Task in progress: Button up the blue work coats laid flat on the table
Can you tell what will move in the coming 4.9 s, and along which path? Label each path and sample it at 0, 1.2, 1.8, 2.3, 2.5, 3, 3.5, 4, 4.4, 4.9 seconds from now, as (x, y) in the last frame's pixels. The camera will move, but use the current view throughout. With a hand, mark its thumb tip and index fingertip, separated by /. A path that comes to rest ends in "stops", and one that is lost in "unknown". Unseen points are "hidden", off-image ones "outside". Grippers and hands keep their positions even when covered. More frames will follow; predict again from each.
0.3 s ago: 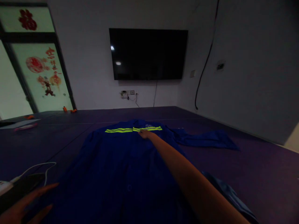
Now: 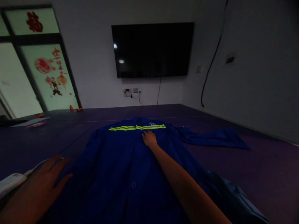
blue work coat with reflective stripes: (135, 162) (138, 155) stops
left hand: (79, 167)/(80, 156) (136, 131)/(136, 132) (136, 132)/(137, 131) (136, 132)/(137, 129) (137, 132)/(138, 129) (135, 130)/(137, 127) (136, 131)/(138, 131) stops
right hand: (143, 135)/(145, 132) (143, 134)/(139, 131) (139, 132)/(138, 131) stops

